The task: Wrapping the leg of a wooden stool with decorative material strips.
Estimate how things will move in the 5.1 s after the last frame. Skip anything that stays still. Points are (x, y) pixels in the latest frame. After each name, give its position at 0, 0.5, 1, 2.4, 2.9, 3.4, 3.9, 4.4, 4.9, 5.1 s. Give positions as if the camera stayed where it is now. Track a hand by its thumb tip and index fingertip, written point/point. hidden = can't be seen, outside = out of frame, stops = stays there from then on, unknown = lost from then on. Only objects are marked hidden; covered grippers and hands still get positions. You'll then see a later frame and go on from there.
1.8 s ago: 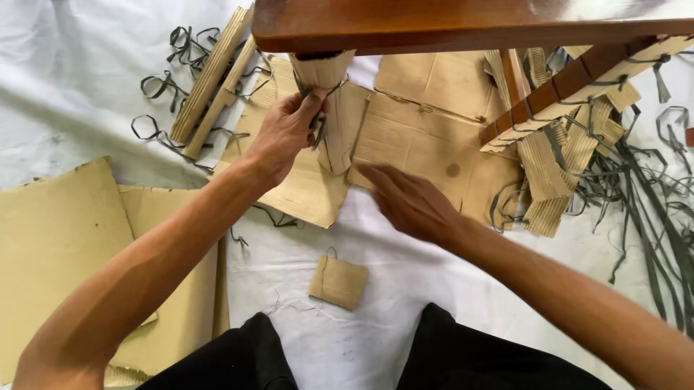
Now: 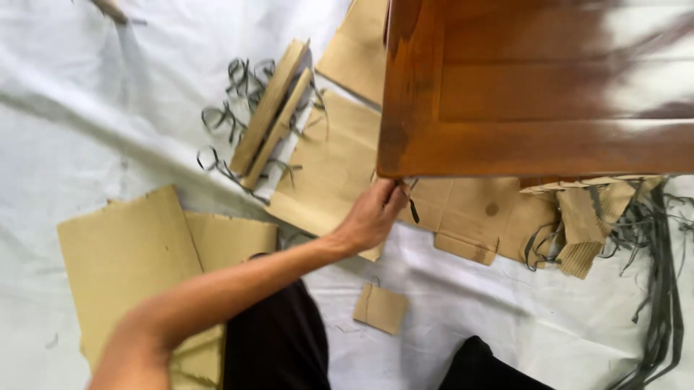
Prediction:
dark tying strip: (412, 206) (423, 207) (420, 206) (419, 170) (419, 173) (420, 168) (415, 169) (410, 169) (416, 164) (420, 157)
left hand: (404, 187)/(403, 195) (415, 188)/(415, 198) (414, 191)/(411, 199) (398, 156)/(399, 163) (425, 193)/(404, 201) (410, 170)/(410, 169) (411, 175)/(403, 167) (407, 172)/(399, 172) (400, 154)/(400, 158) (391, 148)/(390, 153)

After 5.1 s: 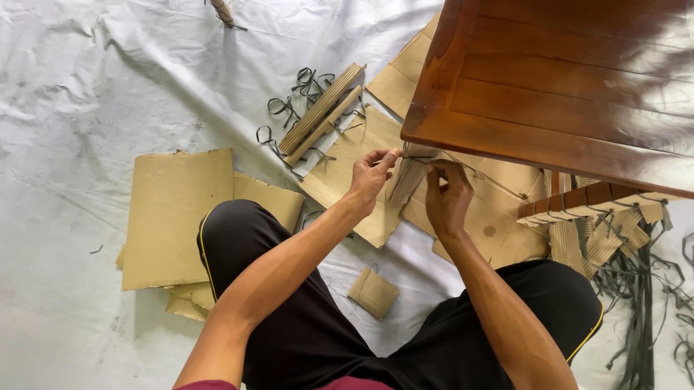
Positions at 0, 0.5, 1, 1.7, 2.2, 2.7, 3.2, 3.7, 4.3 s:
left hand: (397, 151)/(396, 158) (393, 145)/(394, 150) (393, 149)/(393, 153) (407, 167)/(403, 157) (401, 162)/(403, 157) (403, 160)/(400, 158) (404, 159)/(401, 158) stops
right hand: (429, 166)/(431, 165) (448, 165)/(451, 161) (423, 168)/(431, 167) (423, 171)/(427, 167) (427, 170)/(429, 165) (430, 168)/(432, 166) (432, 171)/(435, 166) (427, 167)/(430, 168) (427, 166)/(427, 169)

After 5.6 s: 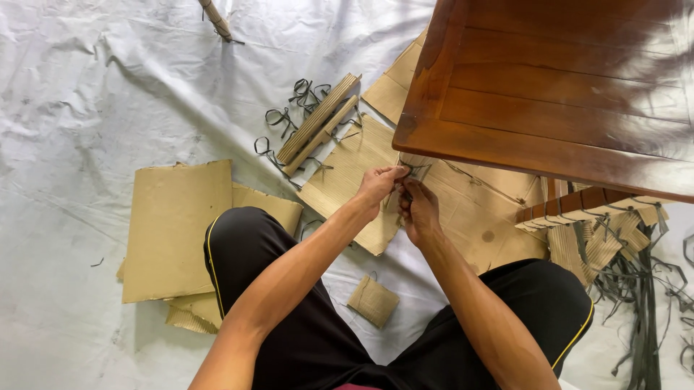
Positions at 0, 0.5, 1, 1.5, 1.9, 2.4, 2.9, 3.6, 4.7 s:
dark tying strip: (311, 224) (311, 224) (311, 224) (311, 224) (311, 224) (311, 224) (329, 217) (403, 213) (410, 157)
left hand: (406, 168)/(407, 174) (405, 168)/(406, 174) (405, 173)/(402, 168) (403, 174)/(403, 169) (400, 166)/(394, 165) (370, 183)/(367, 177) (321, 234)/(318, 226) (402, 236)/(400, 220) (388, 149)/(385, 157)
right hand: (408, 181)/(403, 183) (419, 176)/(412, 173) (418, 171)/(414, 173) (419, 172)/(414, 174) (422, 172)/(417, 175) (433, 179)/(432, 172) (414, 192)/(413, 186) (408, 201)/(407, 206) (437, 165)/(438, 155)

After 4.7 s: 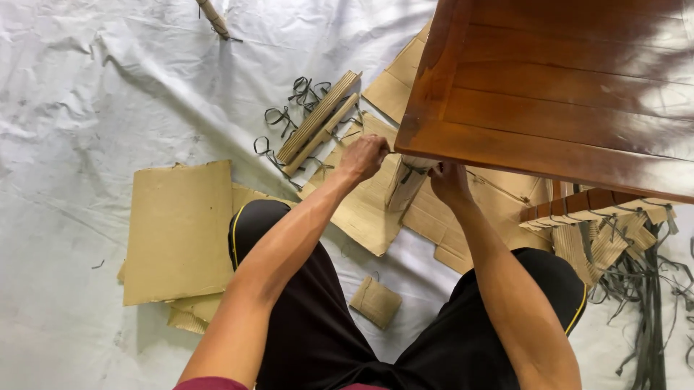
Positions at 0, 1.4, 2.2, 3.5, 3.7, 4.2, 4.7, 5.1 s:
dark tying strip: (407, 158) (405, 194) (404, 189) (399, 183) (403, 181) (400, 181) (405, 178) (408, 176)
left hand: (384, 149)/(382, 157) (405, 203)/(398, 204) (398, 190)/(398, 182) (397, 174)/(393, 184) (402, 176)/(401, 186) (394, 173)/(395, 177) (393, 159)/(391, 163) (392, 161)/(389, 163)
right hand: (435, 166)/(435, 155) (411, 191)/(408, 183) (404, 192)/(402, 184) (400, 192)/(402, 188) (403, 189)/(404, 185) (404, 187)/(407, 183) (423, 183)/(424, 188) (416, 180)/(418, 181)

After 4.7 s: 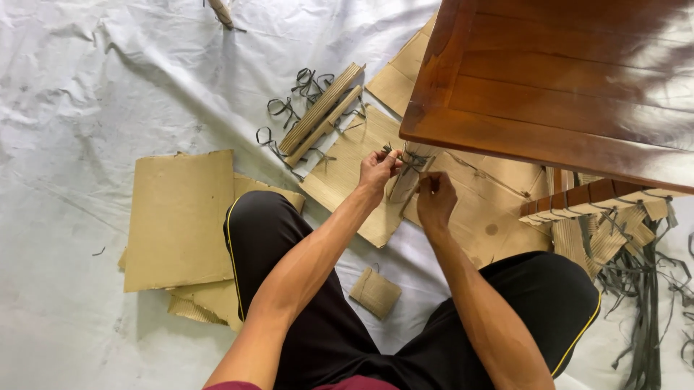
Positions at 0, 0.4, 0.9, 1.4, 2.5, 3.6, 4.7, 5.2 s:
dark tying strip: (296, 175) (296, 175) (296, 175) (296, 175) (296, 175) (296, 175) (284, 171) (312, 172)
left hand: (397, 150)/(395, 155) (395, 152)/(393, 154) (402, 164)/(400, 160) (400, 168)/(399, 170) (400, 174)/(398, 177) (398, 172)/(396, 169) (310, 177)/(294, 169) (340, 179)/(341, 180)
right hand: (427, 174)/(427, 178) (420, 170)/(422, 172) (419, 173)/(417, 174) (413, 179)/(408, 180) (408, 180)/(404, 182) (414, 177)/(408, 178) (411, 192)/(405, 197) (408, 200)/(404, 202)

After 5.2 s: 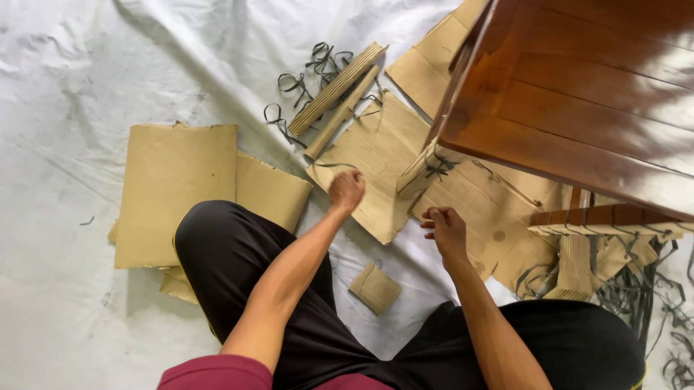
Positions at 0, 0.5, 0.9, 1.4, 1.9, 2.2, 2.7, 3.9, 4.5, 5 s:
dark tying strip: (334, 166) (438, 216) (478, 214) (451, 171) (451, 196) (451, 193) (458, 178) (439, 194) (431, 198) (430, 205)
left hand: (360, 175)/(361, 175) (416, 201)/(423, 207) (397, 169)/(402, 161) (423, 153)/(427, 153) (414, 183)/(408, 186) (414, 181)/(408, 182) (420, 143)/(448, 123) (420, 192)/(416, 194) (423, 203)/(421, 200) (426, 209)/(430, 202)
right hand: (435, 210)/(430, 211) (451, 213)/(429, 211) (485, 190)/(474, 191) (452, 167)/(450, 167) (446, 210)/(449, 208) (452, 204)/(453, 201) (459, 175)/(458, 175) (444, 213)/(445, 208) (434, 202)/(435, 193) (429, 206)/(426, 193)

